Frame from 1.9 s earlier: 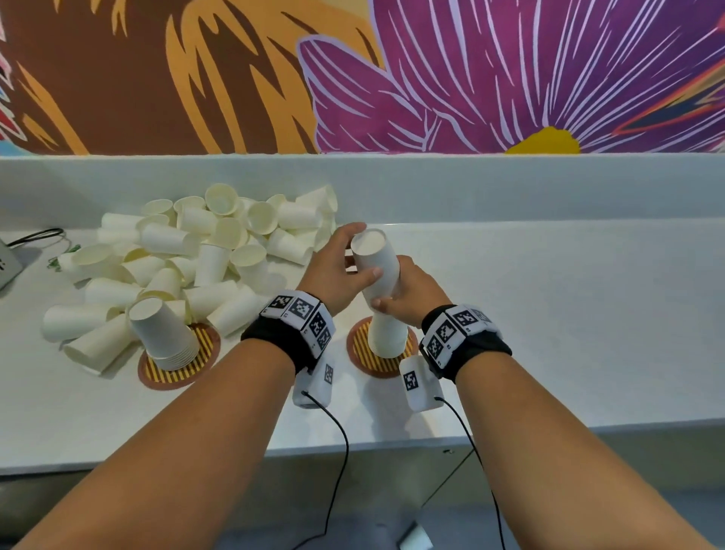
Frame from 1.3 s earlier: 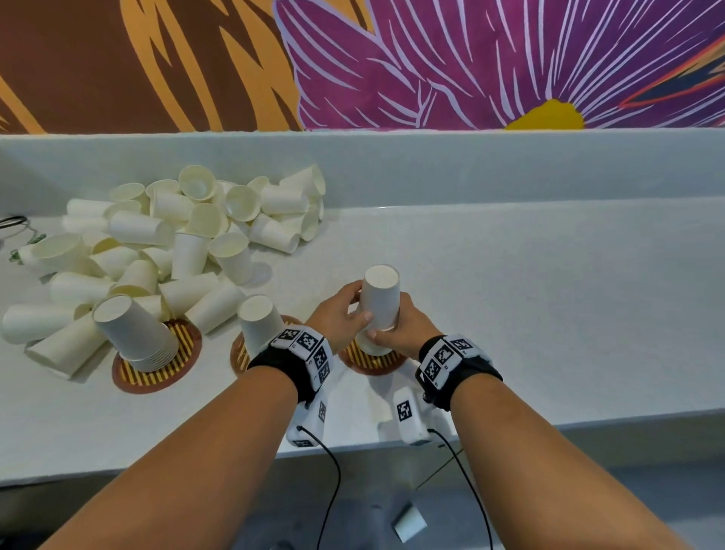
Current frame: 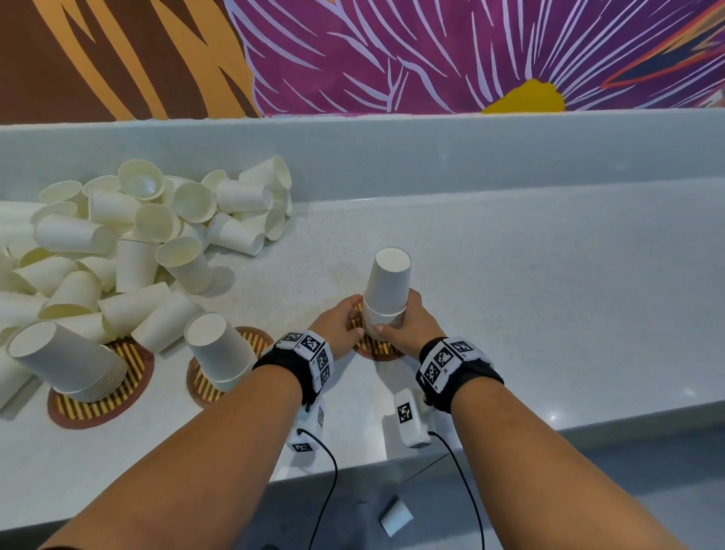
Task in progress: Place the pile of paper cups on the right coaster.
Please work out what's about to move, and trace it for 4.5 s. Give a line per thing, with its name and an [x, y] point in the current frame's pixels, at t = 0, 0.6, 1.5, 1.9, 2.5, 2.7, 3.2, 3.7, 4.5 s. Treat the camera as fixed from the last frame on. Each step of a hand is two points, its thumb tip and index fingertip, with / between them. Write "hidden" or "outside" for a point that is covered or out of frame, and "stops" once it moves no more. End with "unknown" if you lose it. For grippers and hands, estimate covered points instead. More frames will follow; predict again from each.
stack of white paper cups: [387, 289] [389, 286] [427, 275] stops
round brown striped coaster: [379, 338] [379, 326] [421, 305] stops
round brown striped coaster: [229, 367] [229, 367] [238, 367] [274, 343] [292, 335] [296, 331] [322, 317] [341, 313] [339, 313]
short stack of white paper cups: [220, 349] [220, 349] [223, 348] [264, 322] [285, 314] [290, 311] [318, 297] [341, 292] [338, 292]
left hand: [361, 330]/[361, 294] [327, 350]/[325, 317] [206, 384]/[209, 367] [236, 365]/[244, 332] [258, 353]/[269, 332] [262, 350]/[272, 329] [288, 346]/[294, 346] [313, 336]/[313, 335] [282, 345]/[283, 318]
right hand: [376, 328]/[399, 294] [361, 347]/[375, 358] [267, 377]/[269, 377] [295, 361]/[298, 364] [326, 337]/[330, 332] [335, 339]/[340, 337] [369, 337]/[373, 334] [383, 332]/[385, 321] [344, 332]/[345, 316]

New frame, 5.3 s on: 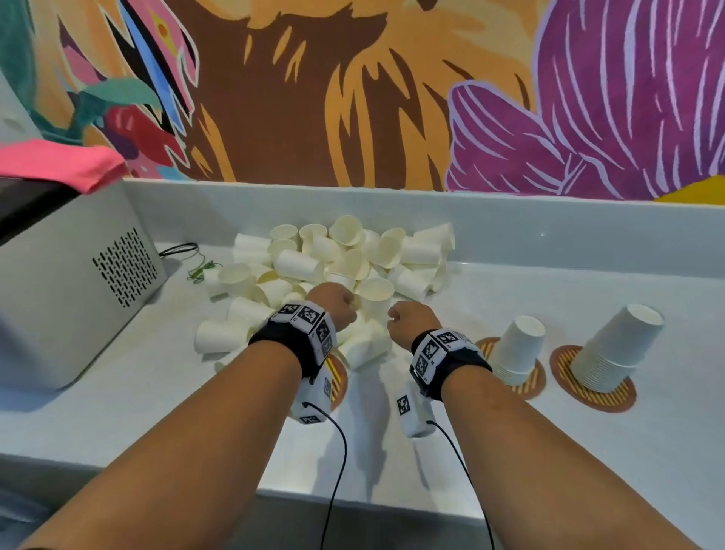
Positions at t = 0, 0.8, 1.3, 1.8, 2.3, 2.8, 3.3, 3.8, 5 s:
stack of nested white paper cups: hidden [342, 262] [330, 256] [337, 265] [338, 260] [332, 262] [320, 256] [309, 266] [301, 281]
white paper cup: hidden hidden [369, 282] [353, 237] hidden hidden hidden hidden hidden
white paper cup: hidden hidden hidden hidden hidden [365, 240] [324, 232] hidden hidden
white paper cup: hidden hidden hidden hidden hidden hidden hidden [325, 294] [324, 245]
left hand: [349, 313]/[350, 310] [348, 284]/[334, 269] [328, 280]/[311, 258] [335, 287]/[321, 272] [336, 284]/[323, 266] [326, 286]/[314, 266] [321, 284]/[308, 266] [304, 295]/[293, 272] [296, 309]/[285, 288]
right hand: [395, 318]/[392, 314] [357, 247]/[355, 251] [378, 286]/[380, 284] [370, 227]/[368, 231] [368, 266]/[367, 260] [371, 252]/[371, 239] [344, 242]/[331, 233] [351, 323]/[329, 306] [343, 229]/[345, 236]

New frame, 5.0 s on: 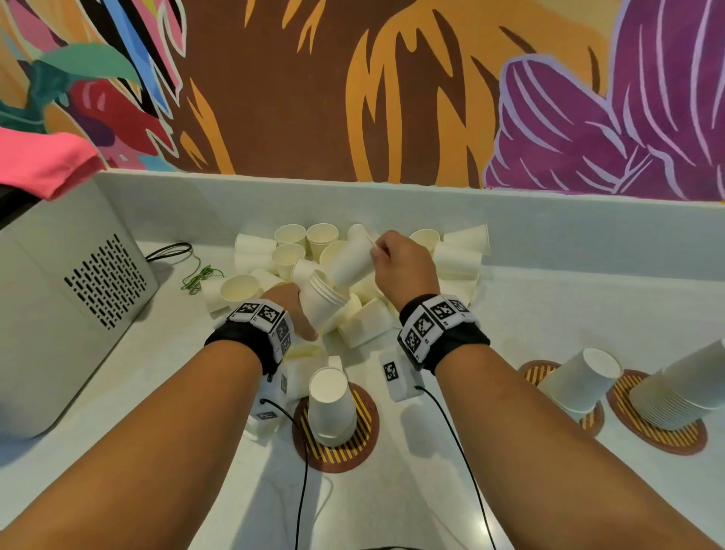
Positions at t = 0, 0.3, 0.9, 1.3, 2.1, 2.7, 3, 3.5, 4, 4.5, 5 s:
stack of nested white paper cups: [322, 302] [323, 289] [322, 300] [326, 288] [323, 292] [342, 283] [337, 285] [331, 289] [326, 293] [332, 284] [291, 290]
white paper cup: hidden [366, 286] [358, 261] [335, 268] hidden hidden hidden hidden hidden hidden hidden
white paper cup: hidden hidden hidden hidden hidden hidden [386, 294] [371, 302] [362, 307] [345, 256] hidden
left hand: [318, 338]/[302, 310] [320, 331]/[304, 300] [311, 338]/[297, 313] [321, 326]/[305, 295] [319, 330]/[301, 306] [335, 322]/[319, 297] [328, 325]/[313, 297] [321, 327]/[307, 298] [317, 330]/[301, 302] [325, 324]/[307, 296] [302, 334]/[276, 313]
right hand: [377, 245]/[378, 253] [379, 271]/[376, 282] [380, 248]/[377, 263] [352, 267]/[348, 273] [385, 259]/[374, 257] [398, 291]/[389, 267] [392, 299]/[394, 283] [376, 310]/[388, 279] [363, 308]/[375, 282] [362, 239]/[359, 242] [338, 340]/[318, 348]

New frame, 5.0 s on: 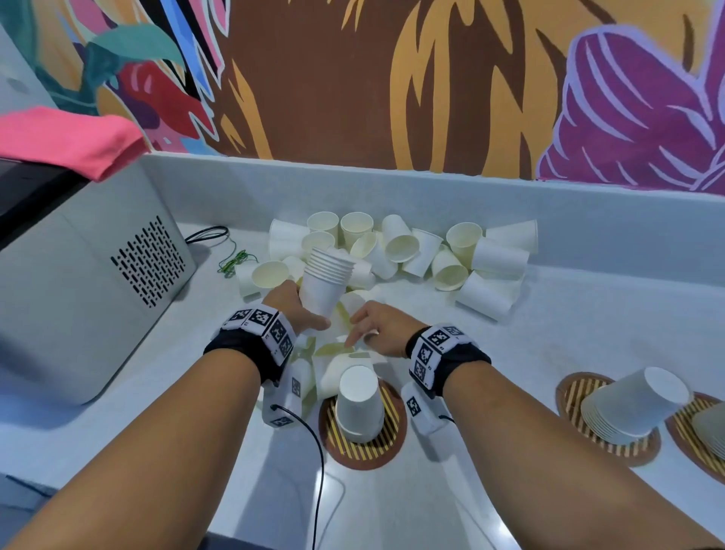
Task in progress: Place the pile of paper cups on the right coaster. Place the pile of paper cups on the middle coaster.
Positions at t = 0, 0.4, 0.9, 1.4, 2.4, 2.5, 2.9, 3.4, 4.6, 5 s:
stack of nested white paper cups: [324, 281] [319, 287] [354, 288] [339, 283] [366, 277] [371, 280] [402, 298] [540, 327] [658, 383] [656, 377]
white paper cup: [353, 312] [356, 313] [392, 246] hidden hidden hidden hidden hidden hidden hidden
white paper cup: hidden hidden [414, 290] [401, 282] hidden hidden hidden hidden hidden hidden
left hand: [333, 327]/[308, 304] [319, 332]/[294, 303] [342, 330]/[327, 297] [328, 328]/[310, 292] [351, 311]/[341, 271] [354, 312]/[348, 270] [385, 319]/[385, 275] [539, 344]/[530, 291] [680, 394]/[652, 349] [668, 392]/[642, 347]
right hand: [369, 335]/[348, 342] [383, 307]/[366, 295] [434, 235]/[415, 232] [400, 300]/[389, 300] [386, 269]/[389, 235] [389, 286]/[395, 242] [424, 331]/[436, 273] [545, 371]/[572, 316] [626, 418]/[649, 390] [629, 414]/[649, 386]

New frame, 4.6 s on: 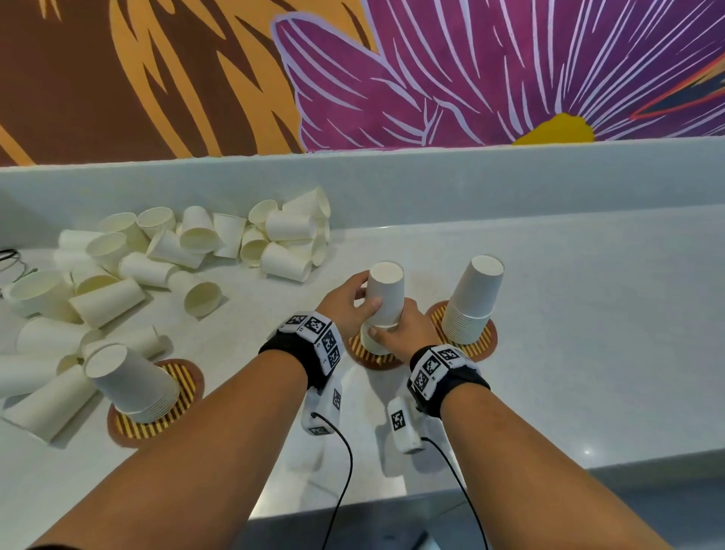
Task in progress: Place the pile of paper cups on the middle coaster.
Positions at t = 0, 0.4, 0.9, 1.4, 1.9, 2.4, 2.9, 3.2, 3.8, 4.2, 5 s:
small stack of white paper cups: hidden hidden hidden hidden hidden [199, 275] [199, 275] [200, 271] [206, 260] [199, 263] [201, 258]
left hand: [383, 297]/[373, 269] [382, 299]/[372, 271] [362, 315]/[355, 301] [310, 327]/[311, 320] [210, 316]/[220, 307] [114, 286]/[124, 280] [121, 303]/[128, 294] [138, 285]/[147, 260] [196, 281]/[194, 252] [191, 280]/[185, 257] [192, 279]/[182, 260]
right hand: [367, 329]/[390, 304] [372, 326]/[393, 301] [386, 328]/[398, 332] [342, 318]/[349, 327] [266, 302]/[273, 317] [187, 271]/[197, 282] [197, 293]/[202, 288] [203, 288]/[210, 283] [228, 238]/[219, 237] [255, 277]/[246, 252] [237, 222]/[239, 224]

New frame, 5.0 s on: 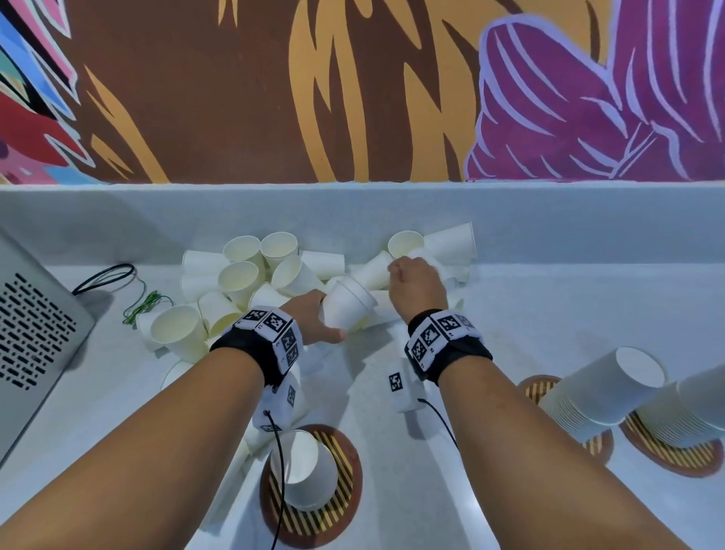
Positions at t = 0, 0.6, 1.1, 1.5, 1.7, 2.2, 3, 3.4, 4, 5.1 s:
small stack of white paper cups: [347, 304] [335, 305] [320, 307] [320, 308] [324, 306] [328, 301] [323, 308] [288, 311] [299, 326] [294, 317]
white paper cup: hidden [379, 311] [362, 322] [368, 288] [343, 276] hidden hidden hidden hidden hidden
white paper cup: hidden hidden [446, 302] [446, 302] [446, 302] [449, 301] [332, 294] hidden hidden hidden
white paper cup: hidden [342, 352] [342, 352] [342, 352] [342, 352] [342, 352] [342, 352] [329, 361] [338, 303] hidden
left hand: [346, 335]/[326, 305] [336, 338]/[314, 308] [316, 344]/[295, 316] [320, 349]/[298, 322] [328, 342]/[303, 316] [329, 342]/[304, 311] [314, 346]/[297, 303] [296, 357]/[268, 319] [288, 367]/[271, 332] [286, 363]/[268, 330]
right hand: [398, 269]/[393, 268] [383, 292]/[393, 288] [364, 320]/[351, 293] [376, 261]/[380, 264] [366, 256]/[366, 262] [433, 311]/[433, 287] [350, 289]/[323, 274] [323, 331]/[321, 302] [364, 267]/[352, 255] [354, 299]/[341, 290]

